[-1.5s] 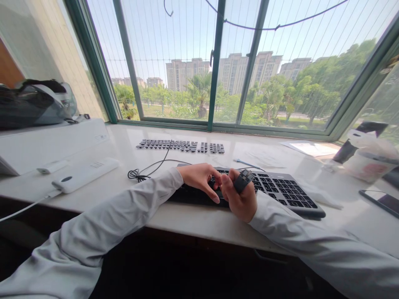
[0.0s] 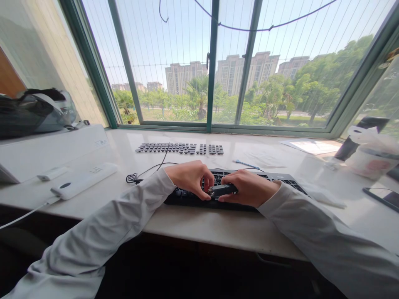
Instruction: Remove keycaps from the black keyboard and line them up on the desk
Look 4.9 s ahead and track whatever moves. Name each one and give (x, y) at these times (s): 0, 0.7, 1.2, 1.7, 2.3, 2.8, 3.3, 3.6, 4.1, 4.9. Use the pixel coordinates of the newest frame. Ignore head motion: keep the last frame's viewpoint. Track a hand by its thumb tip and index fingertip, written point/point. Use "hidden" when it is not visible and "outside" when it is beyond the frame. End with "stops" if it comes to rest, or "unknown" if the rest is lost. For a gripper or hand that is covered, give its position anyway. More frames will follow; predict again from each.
black keycap puller tool: (223, 190) (223, 186) (223, 189) (224, 187) (222, 189) (224, 185) (224, 179) stops
left hand: (208, 200)/(209, 194) (202, 199)/(201, 193) (202, 199)/(201, 193) (204, 200)/(199, 193) (200, 203)/(199, 193) (200, 201)/(198, 194) (200, 198)/(199, 193) (198, 198)/(200, 193) stops
right hand: (221, 199)/(226, 194) (220, 197)/(229, 191) (221, 198)/(229, 193) (220, 196)/(224, 189) (221, 196)/(224, 190) (220, 196)/(226, 192) (220, 193)/(231, 200) (220, 193)/(234, 202) (219, 194)/(233, 205) (218, 190)/(232, 200)

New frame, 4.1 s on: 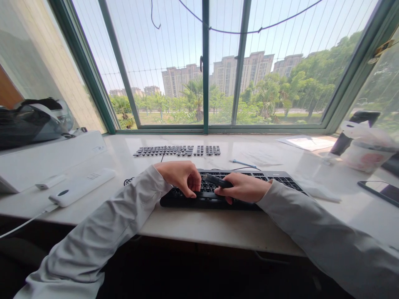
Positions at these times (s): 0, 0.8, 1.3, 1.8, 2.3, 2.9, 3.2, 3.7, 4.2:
black keycap puller tool: (219, 182) (219, 180) (220, 179) (217, 186) (217, 186) (216, 186) (216, 187) stops
right hand: (215, 194)/(230, 204) (214, 191)/(228, 200) (215, 189)/(228, 197) (213, 194)/(224, 196) (213, 194)/(224, 196) (213, 195)/(221, 194) stops

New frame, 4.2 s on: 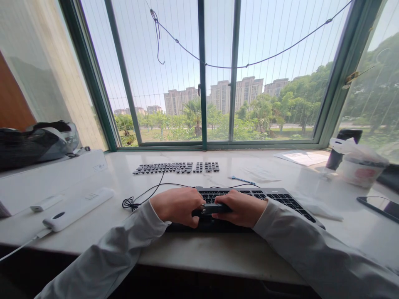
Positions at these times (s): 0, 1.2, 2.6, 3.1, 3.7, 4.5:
black keycap puller tool: (215, 208) (217, 212) (216, 220) (217, 219) (218, 225) (208, 220)
left hand: (196, 220)/(196, 217) (194, 218)/(197, 214) (196, 218)/(198, 216) (198, 225)/(203, 218) (199, 224)/(195, 227) (198, 226)/(193, 228)

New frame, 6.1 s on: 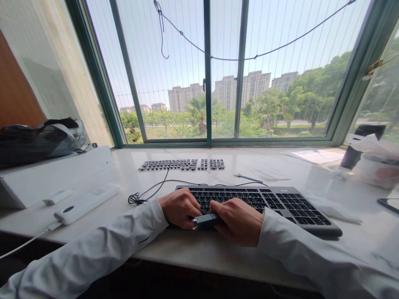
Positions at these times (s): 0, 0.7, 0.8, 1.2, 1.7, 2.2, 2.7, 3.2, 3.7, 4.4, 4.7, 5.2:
black keycap puller tool: (207, 220) (209, 215) (211, 210) (223, 192) (225, 192) (223, 196) (228, 189) (228, 188) (230, 185) (239, 177) (241, 174) (239, 177)
black spacebar keycap: hidden hidden hidden (213, 197) (213, 197) (214, 200) (216, 191) (215, 192) (213, 190) (167, 144) (164, 158) (170, 165)
left hand: (201, 223)/(190, 222) (204, 223)/(190, 222) (205, 221)/(196, 222) (206, 221)/(205, 223) (201, 209)/(195, 216) (203, 218)/(192, 220) (207, 189)/(206, 192) (211, 191)/(208, 199) (207, 196)/(207, 189) (166, 150)/(162, 145) (161, 163)/(158, 159) (167, 168)/(167, 164)
right hand: (216, 224)/(217, 220) (215, 220)/(217, 218) (213, 215)/(219, 216) (216, 200)/(224, 207) (220, 196)/(228, 201) (222, 201)/(226, 200) (218, 196)/(222, 204) (219, 196)/(229, 204) (224, 193)/(224, 188) (229, 179)/(232, 181) (233, 175)/(236, 178) (235, 179)/(236, 180)

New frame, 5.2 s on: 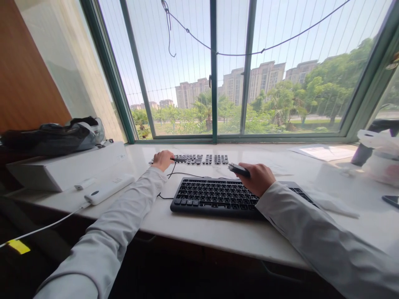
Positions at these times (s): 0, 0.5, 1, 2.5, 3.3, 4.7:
left hand: (174, 162)/(174, 159) (172, 165)/(173, 162) (174, 164)/(175, 163) (173, 166)/(174, 164) (174, 168)/(174, 167) (180, 170)/(180, 163)

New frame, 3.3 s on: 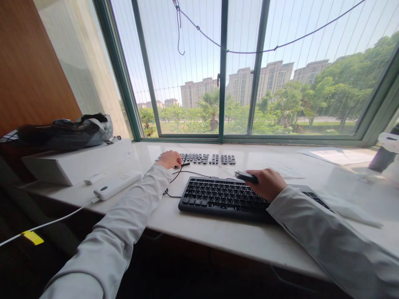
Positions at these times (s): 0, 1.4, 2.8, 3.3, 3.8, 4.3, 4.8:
black keycap puller tool: (247, 178) (247, 178) (247, 178) (248, 176) (252, 167) (225, 160) (217, 171)
left hand: (180, 167)/(180, 165) (186, 168)/(186, 162) (184, 163)/(183, 162) (184, 146)/(182, 147) (201, 211)/(208, 202) (197, 206)/(202, 200) (196, 205)/(194, 199)
right hand: (247, 180)/(249, 182) (247, 181)/(248, 182) (247, 182)/(246, 181) (246, 178)/(248, 180) (240, 169)/(253, 177) (211, 159)/(221, 173) (203, 170)/(210, 182)

